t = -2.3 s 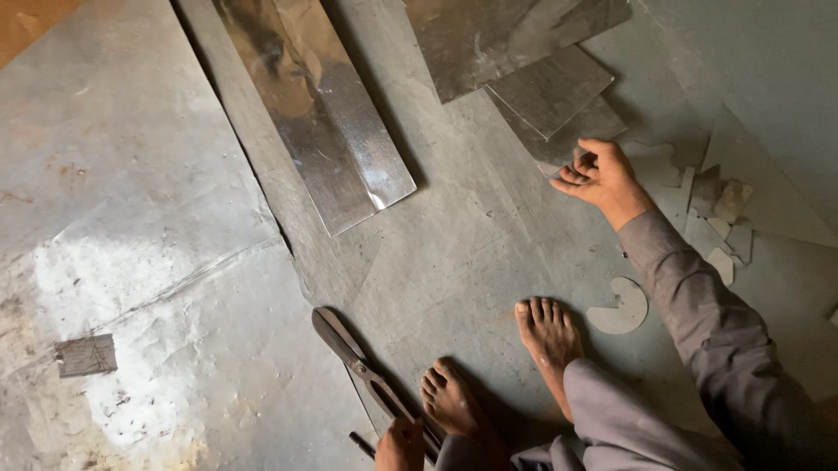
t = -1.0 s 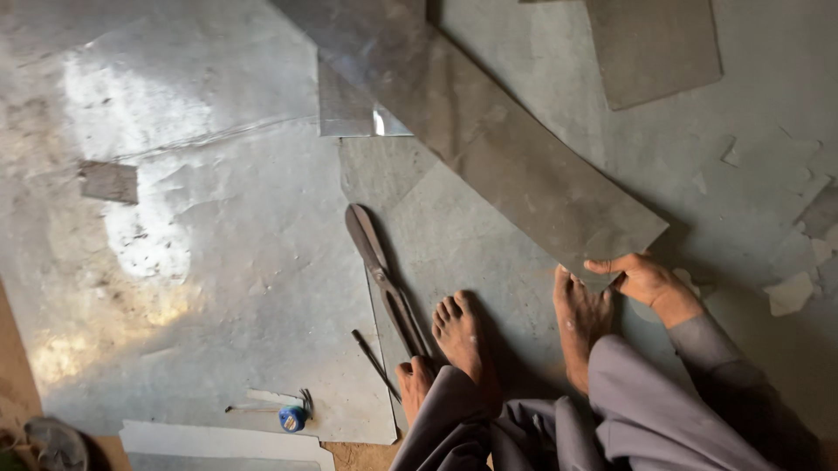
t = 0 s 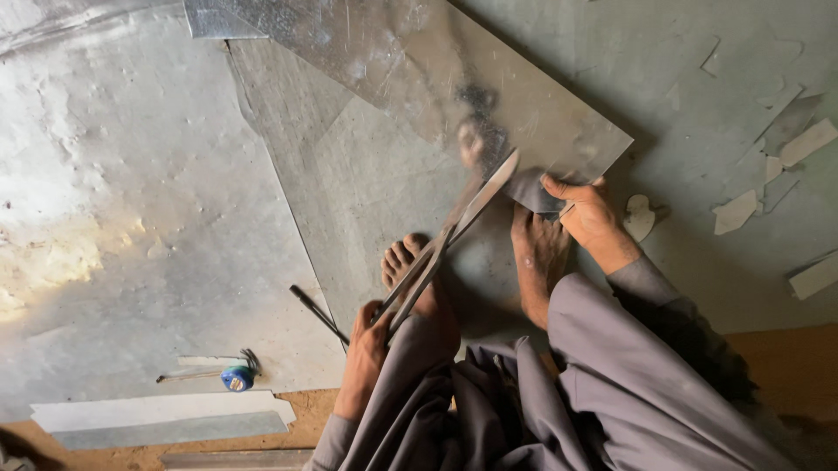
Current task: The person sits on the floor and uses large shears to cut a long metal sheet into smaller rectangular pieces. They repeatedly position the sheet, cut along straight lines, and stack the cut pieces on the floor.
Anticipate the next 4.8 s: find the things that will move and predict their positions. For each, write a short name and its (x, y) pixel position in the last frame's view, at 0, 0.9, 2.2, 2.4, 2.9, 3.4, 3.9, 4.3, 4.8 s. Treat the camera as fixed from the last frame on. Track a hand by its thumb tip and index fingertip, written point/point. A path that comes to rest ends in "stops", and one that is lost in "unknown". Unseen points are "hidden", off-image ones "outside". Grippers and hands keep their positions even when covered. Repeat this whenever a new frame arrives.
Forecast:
large metal shears: (445, 235) (462, 215) (460, 215) (461, 213) (460, 212) (458, 216) (461, 210) (455, 203) (481, 192)
long shiny metal strip: (393, 52) (427, 62) (452, 96) (450, 96) (450, 94) (434, 88) (431, 85) (420, 84) (407, 84)
left hand: (388, 335)/(394, 308) (397, 325)/(407, 295) (403, 307)/(388, 277) (406, 307)/(388, 278) (407, 309)/(382, 280) (402, 300)/(382, 296) (397, 293)/(378, 290) (381, 281)/(363, 289) (428, 273)/(385, 246)
right hand: (551, 180)/(552, 160) (549, 190)/(552, 167) (546, 191)/(547, 174) (546, 190)/(547, 173) (547, 187)/(549, 177) (544, 188)/(547, 175) (545, 186)/(549, 174) (546, 188)/(547, 169) (546, 187)/(547, 177)

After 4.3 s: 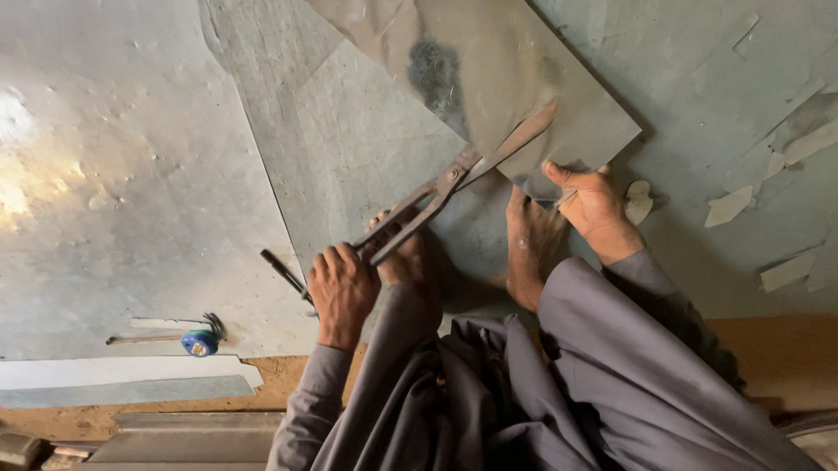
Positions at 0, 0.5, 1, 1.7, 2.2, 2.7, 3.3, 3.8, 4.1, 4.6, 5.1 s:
large metal shears: (453, 177) (483, 166) (485, 166) (479, 166) (474, 164) (474, 168) (477, 157) (460, 163) (450, 170) (437, 185) (458, 168)
long shiny metal strip: (432, 37) (418, 35) (414, 20) outside outside outside outside outside outside outside (312, 2)
shiny square metal piece: hidden hidden hidden (587, 128) (630, 114) (640, 99) (577, 50) (520, 42) (509, 37) (524, 111) (588, 114)
left hand: (370, 256)/(351, 263) (421, 250)/(376, 219) (418, 247)/(378, 215) (420, 247)/(381, 219) (414, 249)/(380, 216) (418, 249)/(382, 221) (411, 242)/(378, 217) (404, 240)/(369, 215) (403, 241)/(366, 217) (402, 238)/(371, 220) (414, 237)/(378, 211)
right hand: (553, 166)/(556, 146) (553, 165)/(555, 155) (554, 165)/(557, 148) (569, 160)/(577, 143) (611, 145)/(619, 131) (633, 123)/(638, 106) (582, 74)/(583, 67) (527, 69)/(532, 55) (508, 74)/(514, 61) (537, 128)/(564, 135) (588, 142)/(591, 140)

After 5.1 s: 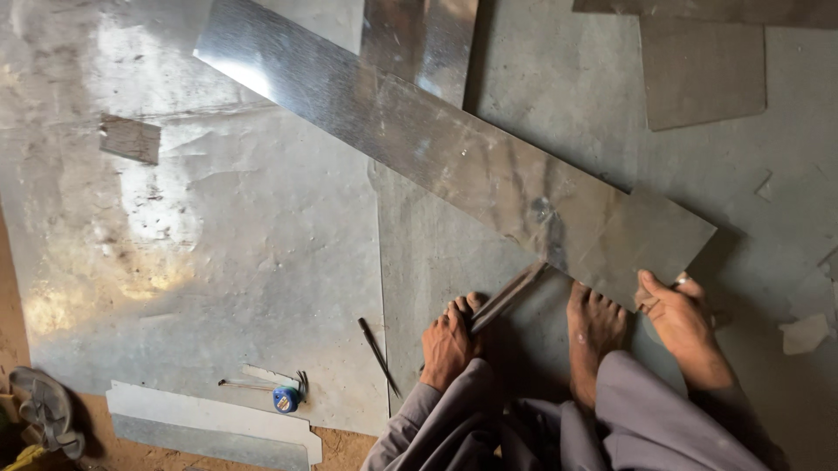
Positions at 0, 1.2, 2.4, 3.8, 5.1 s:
large metal shears: (526, 277) (514, 308) (526, 294) stops
long shiny metal strip: (439, 150) (464, 148) (484, 166) (488, 168) (479, 164)
shiny square metal piece: (647, 249) (638, 235) (627, 255) (627, 253) (621, 250)
left hand: (479, 330)/(451, 302) (461, 387)/(450, 385) (469, 373)/(460, 362) (466, 373)/(457, 353) (447, 383)/(436, 374)
right hand: (648, 272)/(651, 271) (638, 270)/(649, 270) (628, 291)/(635, 291) (629, 292)/(633, 287) (623, 289)/(638, 292)

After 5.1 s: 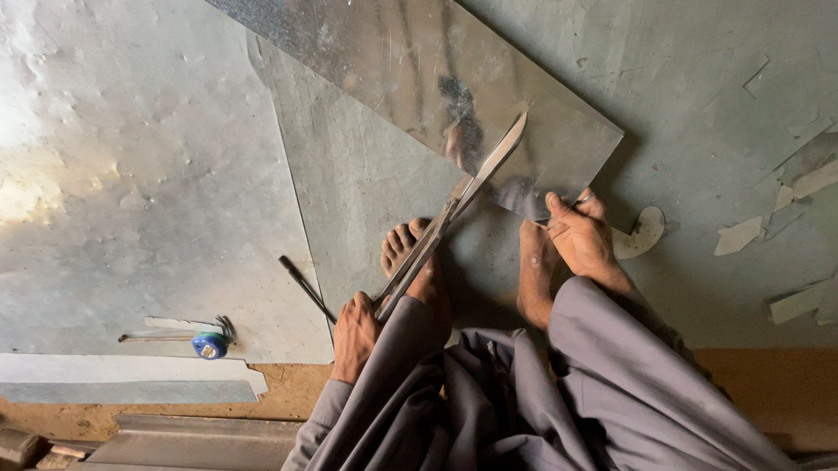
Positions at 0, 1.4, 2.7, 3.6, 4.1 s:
large metal shears: (450, 209) (483, 185) (452, 181) (445, 201) (450, 181)
long shiny metal strip: (393, 52) (412, 62) outside outside outside
shiny square metal piece: (555, 157) (567, 167) (633, 126) (560, 146) (564, 139)
left hand: (379, 314)/(366, 306) (418, 286)/(388, 278) (396, 270)/(373, 267) (408, 273)/(381, 273) (413, 263)/(371, 266)
right hand: (556, 200)/(570, 203) (565, 216)/(584, 221) (621, 163)/(671, 150) (589, 143)/(585, 137) (620, 123)/(676, 111)

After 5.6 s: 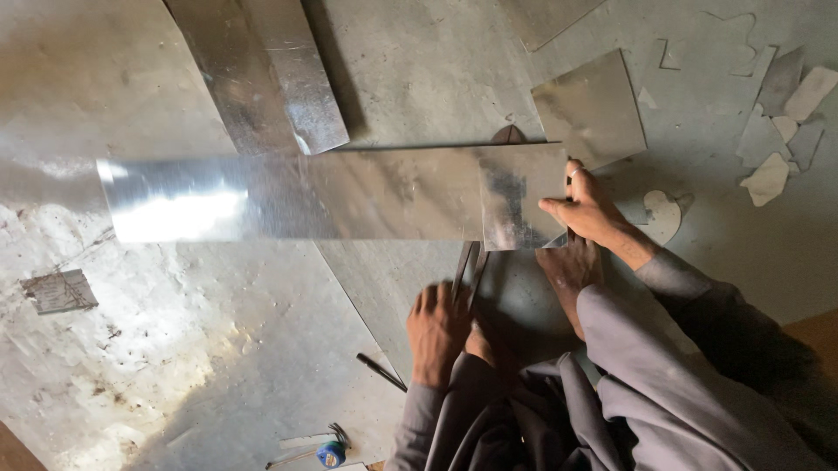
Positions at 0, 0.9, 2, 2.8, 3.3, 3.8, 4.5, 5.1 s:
long shiny metal strip: (334, 196) (341, 221) (338, 220) (340, 221) (337, 219) (334, 217) (335, 214) (340, 190)
shiny square metal piece: (524, 196) (507, 192) (506, 194) (504, 195) (503, 194) (502, 192) (507, 193) (530, 165)
left hand: (474, 296)/(457, 278) (511, 248)/(493, 199) (508, 248)/(494, 202) (506, 248)/(489, 203) (503, 247)/(491, 202) (502, 244)/(490, 201) (504, 257)/(481, 205) (432, 388)/(430, 371)
right hand: (542, 203)/(555, 182) (549, 212)/(545, 160) (546, 211)/(543, 162) (544, 212)/(539, 162) (546, 211)/(543, 171) (547, 209)/(540, 172) (520, 216)/(529, 175) (541, 196)/(573, 169)

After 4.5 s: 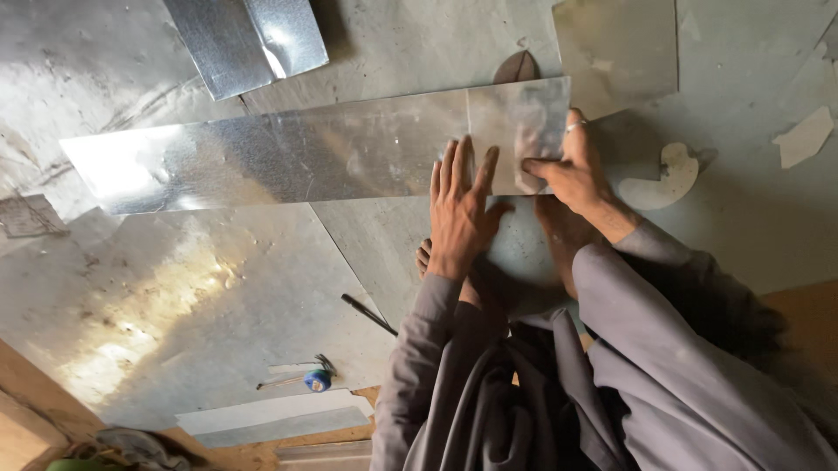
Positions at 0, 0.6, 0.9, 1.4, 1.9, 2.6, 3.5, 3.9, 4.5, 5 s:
large metal shears: (495, 199) (467, 205) (442, 266) (446, 223) (449, 221) (450, 218) (444, 220) (451, 215) (445, 215) (457, 204)
long shiny metal strip: (321, 152) (322, 126) (325, 125) (353, 130) (361, 127) (366, 129) (366, 129) (368, 130) (362, 118) (359, 110)
shiny square metal piece: (517, 137) (546, 107) (515, 103) (500, 133) (509, 128) (504, 129) (503, 128) (504, 127) (502, 119) (511, 113)
left hand: (506, 210)/(488, 151) (419, 340)/(418, 323) (423, 362)/(416, 348) (436, 329)/(426, 313) (439, 322)/(426, 305) (443, 312)/(425, 293) (446, 303)/(420, 281) (446, 329)/(420, 307) (438, 270)/(425, 269) (439, 307)/(426, 315)
right hand: (528, 165)/(544, 118) (554, 144)/(594, 114) (521, 139)/(556, 91) (505, 173)/(525, 136) (514, 169)/(536, 136) (511, 171)/(528, 135) (509, 170)/(536, 138) (510, 169)/(537, 137) (512, 161)/(541, 128) (522, 153)/(554, 128)

